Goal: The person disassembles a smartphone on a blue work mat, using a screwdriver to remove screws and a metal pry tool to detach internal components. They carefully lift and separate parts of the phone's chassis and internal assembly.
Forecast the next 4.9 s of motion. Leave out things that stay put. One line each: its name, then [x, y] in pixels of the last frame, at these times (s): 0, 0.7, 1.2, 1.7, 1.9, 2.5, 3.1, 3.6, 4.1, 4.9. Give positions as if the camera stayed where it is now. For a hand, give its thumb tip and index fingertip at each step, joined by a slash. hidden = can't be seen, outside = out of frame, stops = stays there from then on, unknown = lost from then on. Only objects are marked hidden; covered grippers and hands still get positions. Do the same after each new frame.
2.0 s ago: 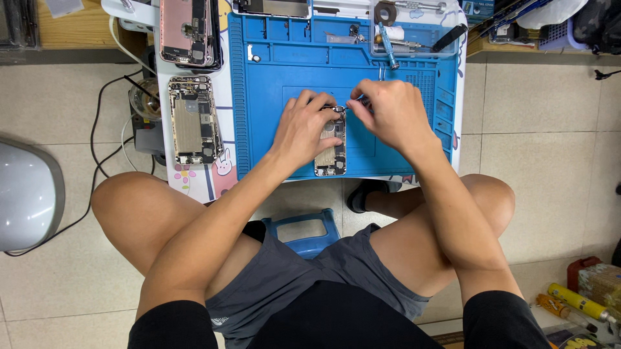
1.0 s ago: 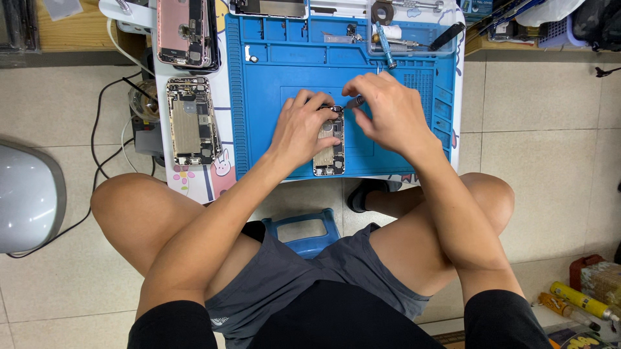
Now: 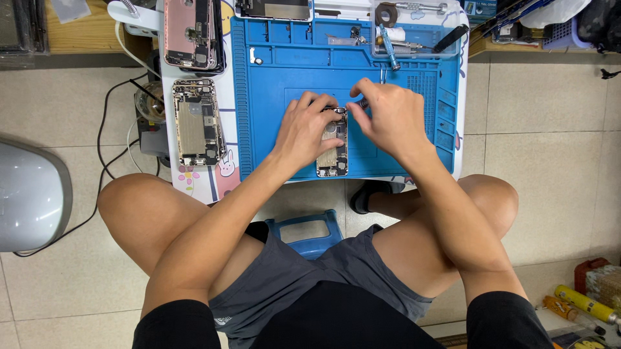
right hand: [355, 105]/[354, 96] [354, 112]/[349, 102] [360, 112]/[355, 99] [353, 114]/[353, 85] [357, 110]/[351, 95] [363, 111]/[356, 97] [374, 86]/[362, 84] [358, 111]/[355, 99] [354, 110]/[350, 97] [357, 109]/[355, 99]

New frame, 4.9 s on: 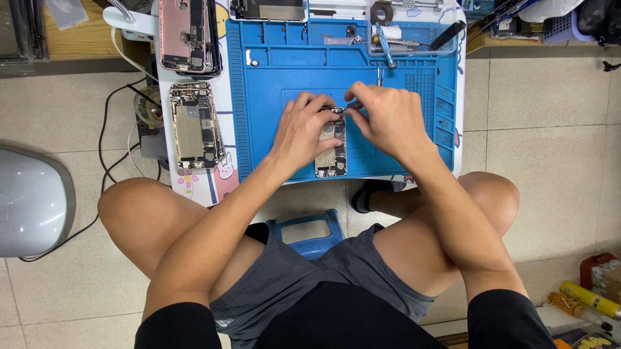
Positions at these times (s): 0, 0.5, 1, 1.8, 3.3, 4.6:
silver precision screwdriver: [356, 105] [354, 105] [360, 101] [356, 99] [342, 97] [345, 97]
right hand: [354, 109]/[351, 98] [356, 112]/[350, 102] [354, 106]/[357, 98] [344, 103]/[348, 93] [337, 92]/[342, 89] [338, 93]/[343, 86]

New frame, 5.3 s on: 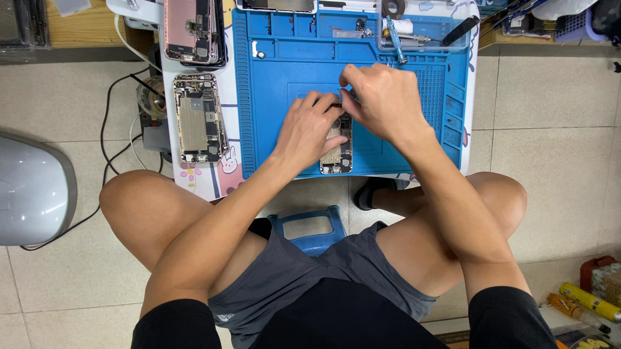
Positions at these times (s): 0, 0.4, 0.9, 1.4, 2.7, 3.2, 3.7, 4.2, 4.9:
right hand: [345, 89]/[349, 82] [347, 92]/[348, 84] [343, 92]/[341, 85] [350, 92]/[347, 81] [340, 105]/[347, 80] [349, 97]/[346, 86] [350, 102]/[348, 94] [353, 100]/[344, 86] [351, 96]/[352, 86]

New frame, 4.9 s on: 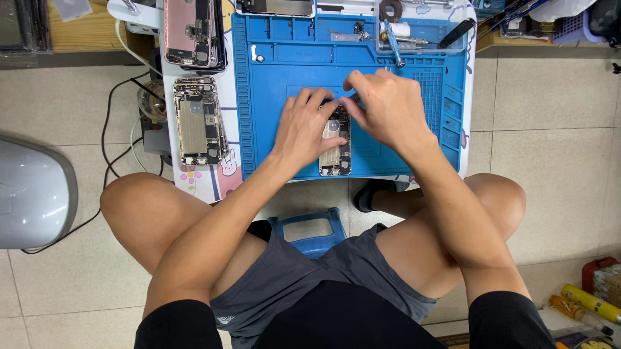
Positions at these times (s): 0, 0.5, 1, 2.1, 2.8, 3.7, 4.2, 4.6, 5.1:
silver precision screwdriver: [356, 98] [355, 99] [355, 101] [352, 100] [351, 99] [360, 96] [378, 88] [432, 37] [424, 29]
left hand: [341, 143]/[338, 107] [340, 142]/[337, 107] [341, 143]/[337, 106] [341, 143]/[336, 107] [342, 144]/[340, 98] [342, 144]/[341, 82] [346, 143]/[338, 106] [347, 142]/[341, 101] [346, 142]/[342, 101]
right hand: [350, 99]/[350, 89] [353, 108]/[351, 94] [350, 110]/[349, 89] [350, 107]/[345, 92] [349, 108]/[347, 92] [352, 101]/[353, 90] [361, 87]/[370, 79] [419, 33]/[420, 26] [421, 28]/[422, 16]

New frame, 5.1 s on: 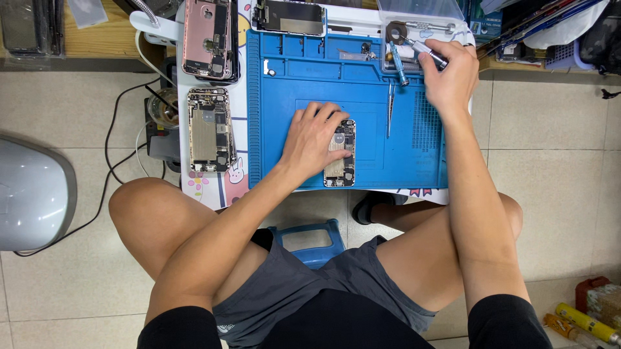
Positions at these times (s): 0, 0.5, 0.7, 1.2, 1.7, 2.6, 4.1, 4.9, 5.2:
metal tweezers (pry tool): [390, 109] [390, 109] [390, 109] [391, 104] [380, 140] [392, 110] [357, 104] [354, 108] [354, 110]
right hand: [423, 52]/[425, 41] [425, 55]/[422, 45] [433, 56]/[427, 51] [389, 110]/[384, 93] [384, 146]/[377, 142] [376, 112]/[376, 116] [351, 113]/[354, 111] [352, 116]/[351, 113] [353, 116]/[350, 113]

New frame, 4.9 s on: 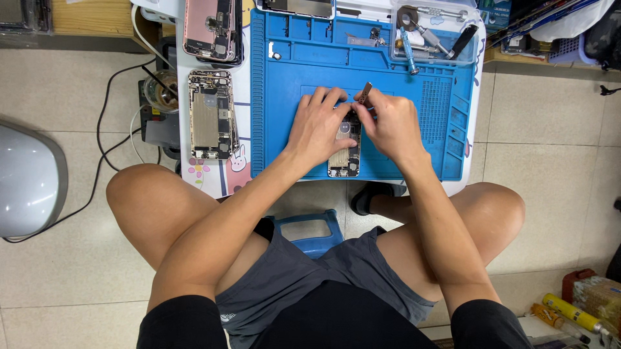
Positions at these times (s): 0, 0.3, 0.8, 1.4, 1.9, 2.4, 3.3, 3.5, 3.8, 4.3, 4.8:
opened smartphone chassis: [344, 146] [344, 146] [344, 146] [344, 146] [344, 146] [342, 142] [345, 142] [346, 144] [348, 140] [357, 128] [351, 130]
metal tweezers (pry tool): [363, 96] [363, 98] [362, 99] [364, 98] [386, 101] [400, 102] [403, 101] [403, 100] [403, 102] [383, 115] [368, 122]
left hand: [352, 144]/[347, 110] [351, 145]/[348, 110] [352, 144]/[348, 110] [351, 145]/[348, 111] [350, 144]/[347, 107] [347, 140]/[342, 107] [352, 140]/[351, 101] [354, 133]/[356, 104] [349, 120]/[355, 101] [348, 124]/[351, 101] [347, 125]/[352, 104]
right hand: [360, 103]/[359, 100] [361, 104]/[358, 101] [362, 105]/[358, 103] [365, 102]/[359, 104] [373, 108]/[375, 107] [384, 108]/[384, 107] [384, 105]/[385, 104] [384, 105]/[385, 104] [384, 105]/[383, 105] [364, 111]/[363, 113] [352, 116]/[352, 116]

